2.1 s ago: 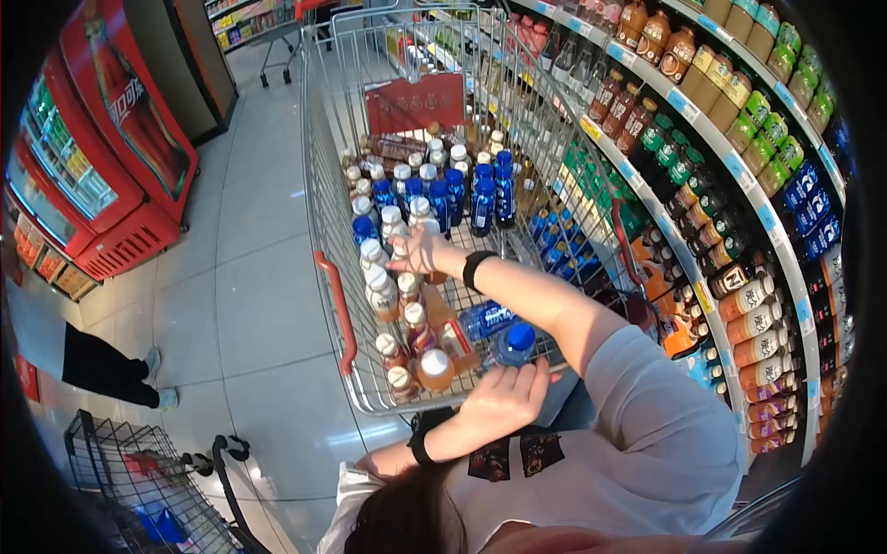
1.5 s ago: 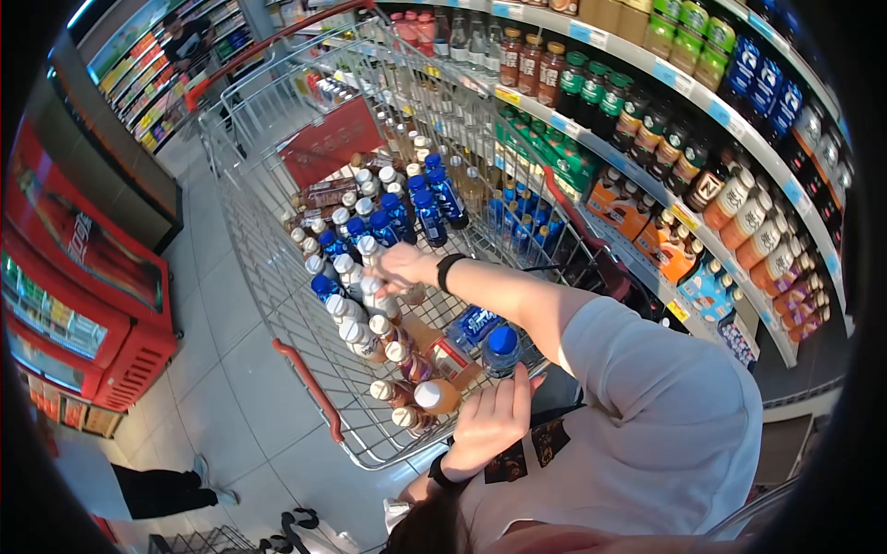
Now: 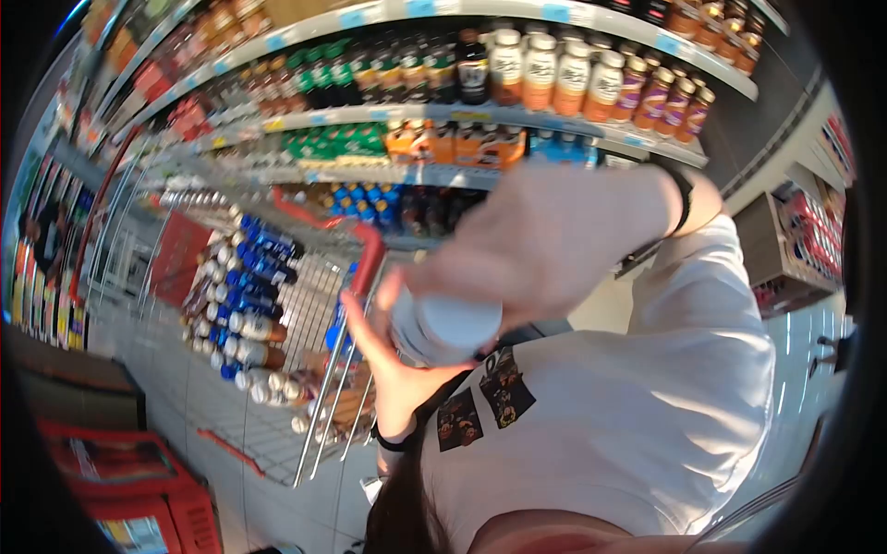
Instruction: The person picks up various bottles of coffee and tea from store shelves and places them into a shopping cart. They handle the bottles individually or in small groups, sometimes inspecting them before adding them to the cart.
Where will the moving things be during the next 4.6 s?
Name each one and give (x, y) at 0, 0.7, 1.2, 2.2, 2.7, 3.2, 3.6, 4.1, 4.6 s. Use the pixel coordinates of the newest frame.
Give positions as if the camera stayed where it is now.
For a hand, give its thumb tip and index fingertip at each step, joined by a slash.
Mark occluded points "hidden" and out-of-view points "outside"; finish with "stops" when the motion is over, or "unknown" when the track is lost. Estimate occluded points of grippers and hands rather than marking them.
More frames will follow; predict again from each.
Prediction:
white and orange Tanbing coffee bottle: hidden (619, 121) (606, 102) (589, 103) (584, 94) (571, 89) (573, 88) (573, 88) (566, 81)
white and orange Tanbing coffee bottle: (441, 325) (262, 377) (265, 377) (270, 360) (267, 373) (267, 377) (266, 381) (266, 385) (272, 376)
left hand: (485, 361)/(371, 284) (310, 363)/(266, 349) (281, 373)/(251, 363) (300, 350)/(255, 361) (298, 371)/(257, 376) unknown
right hand: (490, 322)/(426, 270) (614, 77)/(620, 76) (602, 58)/(610, 60) (582, 54)/(589, 58) (573, 46)/(583, 50) (557, 43)/(566, 45) (557, 42)/(564, 42) (555, 43)/(561, 42) (551, 39)/(564, 34)

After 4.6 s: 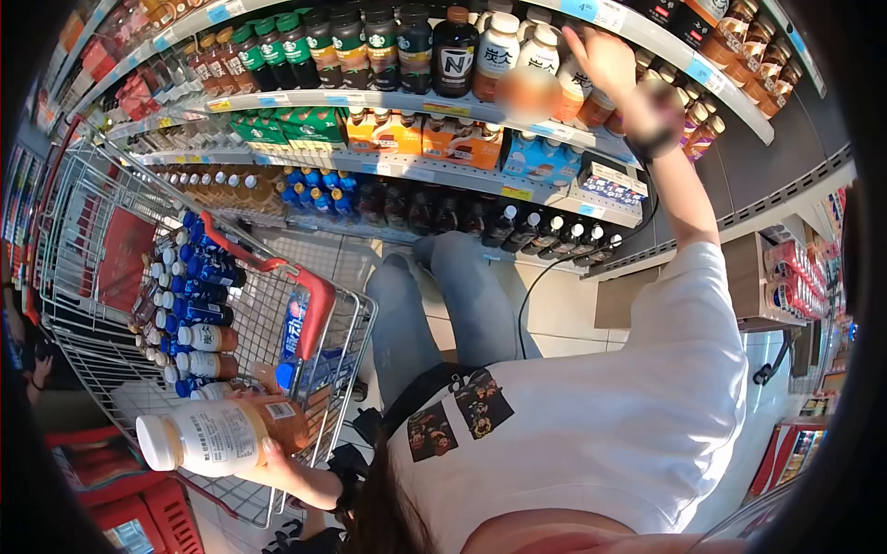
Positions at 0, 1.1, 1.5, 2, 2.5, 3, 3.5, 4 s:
white and orange Tanbing coffee bottle: (571, 86) (540, 82) stops
white and orange Tanbing coffee bottle: (226, 435) (446, 260) (543, 157) (536, 131) (544, 90) (539, 81) (534, 73) (528, 75)
left hand: (267, 440)/(211, 424) (339, 396)/(274, 358) (329, 386)/(291, 353) (329, 384)/(300, 357) (331, 385)/(302, 357) (329, 386)/(304, 356) (333, 386)/(303, 361) (333, 387)/(303, 365)
right hand: (564, 35)/(579, 31) (454, 236)/(472, 185) (555, 111)/(566, 106) (556, 119)/(546, 87) (571, 72)/(555, 45) (563, 61)/(552, 36) (558, 53)/(543, 24) (544, 53)/(538, 24)

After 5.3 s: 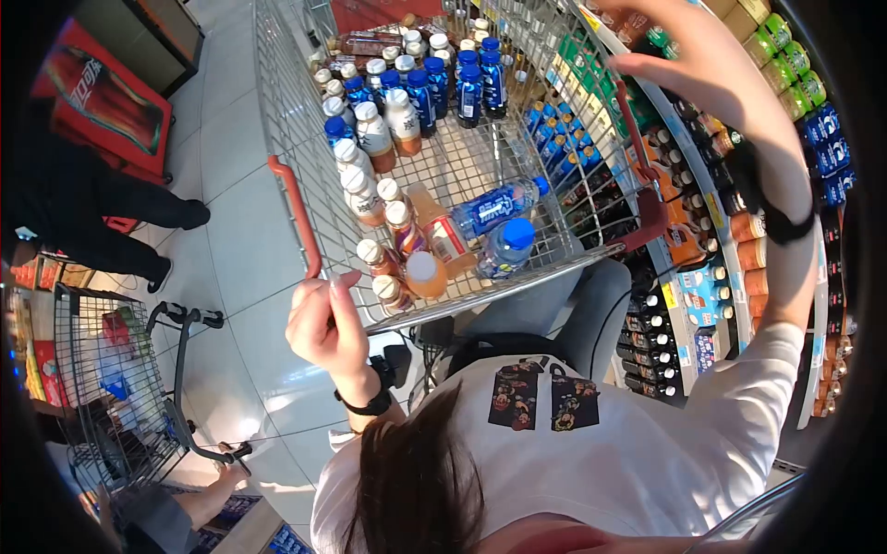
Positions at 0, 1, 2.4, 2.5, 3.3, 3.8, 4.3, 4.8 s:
white and orange Tanbing coffee bottle: (363, 197) (363, 205) (509, 208) (603, 267) (740, 317) (758, 244) (757, 233) (756, 231)
white and orange Tanbing coffee bottle: (352, 161) (345, 160) (412, 126) (513, 113) (555, 170) (561, 171) (562, 175) (566, 180)
left hand: (328, 277)/(344, 269) (335, 284)/(341, 272) (400, 288)/(313, 266) (518, 309)/(323, 255) (595, 223)/(544, 177) (594, 231)/(549, 182) stops
right hand: (627, 56)/(613, 3) (337, 186)/(341, 144) (435, 123)/(445, 43) (586, 151)/(605, 47) (768, 292)/(771, 299) (771, 241)/(781, 226) (773, 223)/(781, 210) (773, 216)/(781, 204)

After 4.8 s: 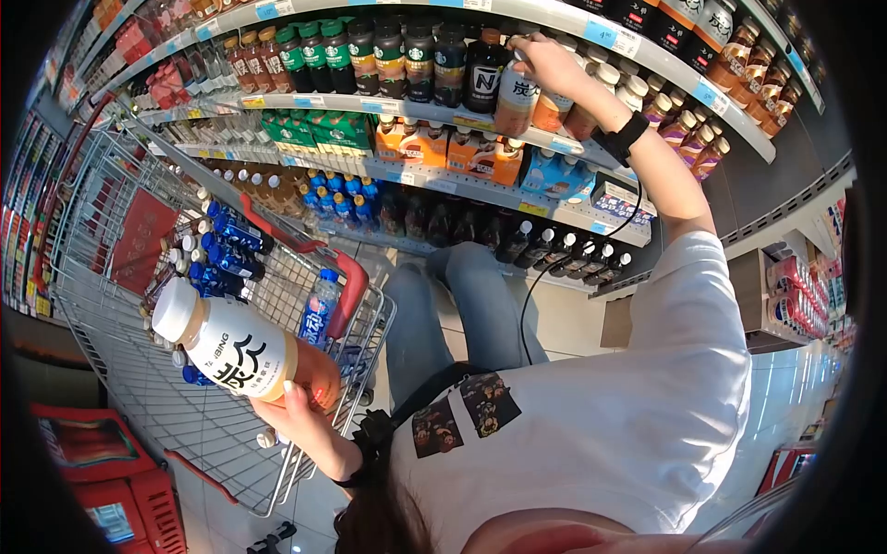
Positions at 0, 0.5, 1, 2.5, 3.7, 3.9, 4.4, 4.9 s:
white and orange Tanbing coffee bottle: (517, 98) (517, 90) (520, 86) (524, 78) stops
white and orange Tanbing coffee bottle: (247, 350) (249, 349) (254, 347) (474, 255) (563, 102) (561, 99) (558, 88) (560, 88)
left hand: (276, 379)/(248, 361) (288, 373)/(247, 362) (297, 375)/(249, 359) (452, 281)/(448, 261) (264, 373)/(258, 373) stops
right hand: (515, 67)/(513, 45) (516, 60)/(510, 37) (519, 56)/(518, 39) (460, 309)/(475, 261) (548, 123)/(572, 103) (546, 119)/(570, 98) (537, 111)/(572, 102) (540, 116)/(564, 132)

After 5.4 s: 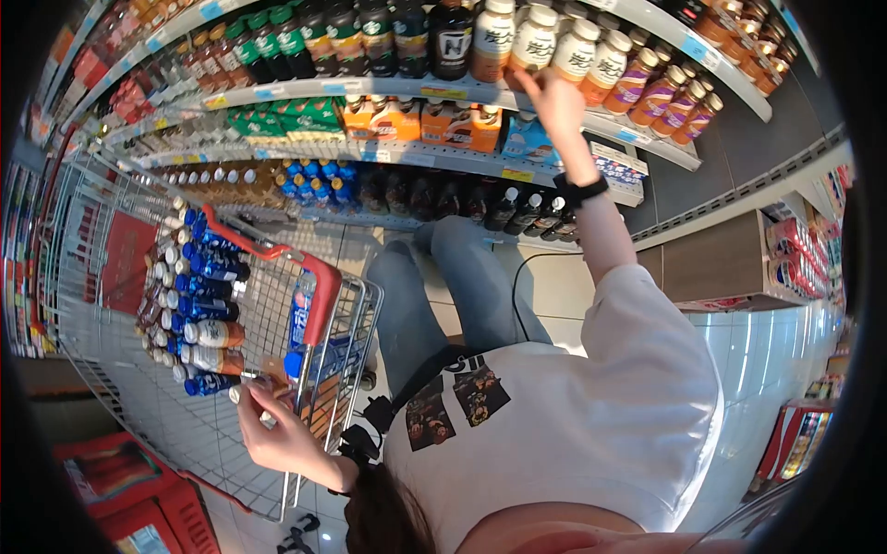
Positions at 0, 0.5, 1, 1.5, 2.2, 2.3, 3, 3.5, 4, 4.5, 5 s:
white and orange Tanbing coffee bottle: (215, 334) (215, 334) (215, 334) (215, 334) (220, 342) (220, 345) (203, 361) (274, 331) (466, 334) (551, 327) (541, 319)
white and orange Tanbing coffee bottle: (213, 360) (213, 360) (213, 360) (213, 360) (213, 364) (212, 367) (182, 387) (176, 363) (459, 321) (516, 331) (518, 334)
left hand: (251, 386)/(248, 387) (252, 463)/(258, 448) (234, 489)/(228, 482) (241, 485)/(234, 480) (253, 485)/(244, 481) (253, 484)/(245, 482) (243, 483)/(236, 483) (243, 483)/(237, 479) (476, 371)/(392, 295) (509, 370)/(540, 316) (514, 357)/(531, 321)
right hand: (517, 76)/(538, 85) (472, 421)/(442, 346) (356, 465)/(318, 404) (162, 392)/(151, 364) (189, 369)/(187, 348) (195, 372)/(185, 348) (185, 388)/(165, 369) (152, 402)/(95, 347) (469, 385)/(455, 303) (535, 285)/(558, 263) (530, 334)/(529, 310)

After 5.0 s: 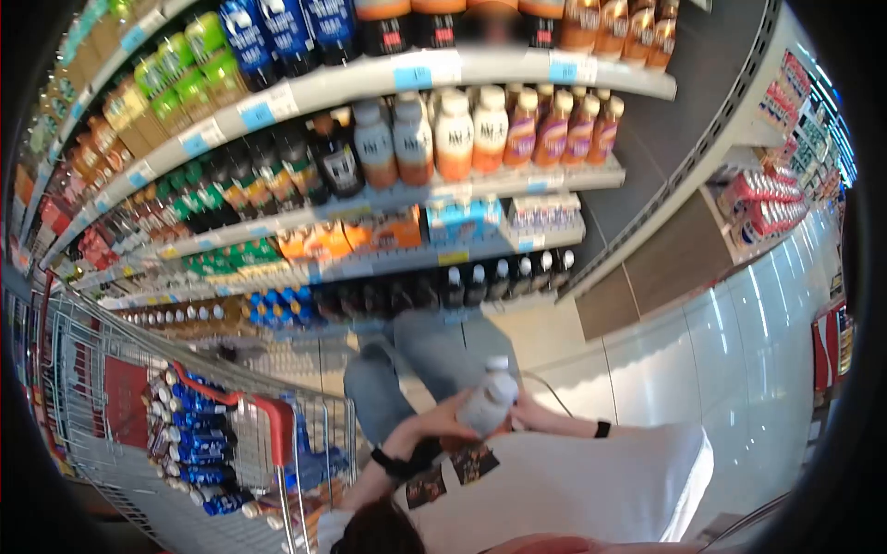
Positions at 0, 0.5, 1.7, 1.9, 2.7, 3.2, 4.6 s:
white and orange Tanbing coffee bottle: (506, 388) (481, 341) (418, 167) (420, 162) (417, 147) (416, 150) (412, 141)
white and orange Tanbing coffee bottle: (481, 411) (466, 387) (344, 382) (344, 381) (351, 383) (359, 382) (373, 379)
left hand: (477, 435)/(488, 397) (471, 417)/(460, 374) (366, 397)/(333, 370) (366, 395)/(334, 369) (373, 399)/(343, 374) (379, 398)/(350, 375) (398, 395)/(364, 367)
right hand: (493, 407)/(490, 384) (472, 376)/(472, 354) (409, 197)/(426, 160) (405, 191)/(428, 155) (401, 176)/(429, 140) (401, 177)/(435, 150) (417, 176)/(438, 166)

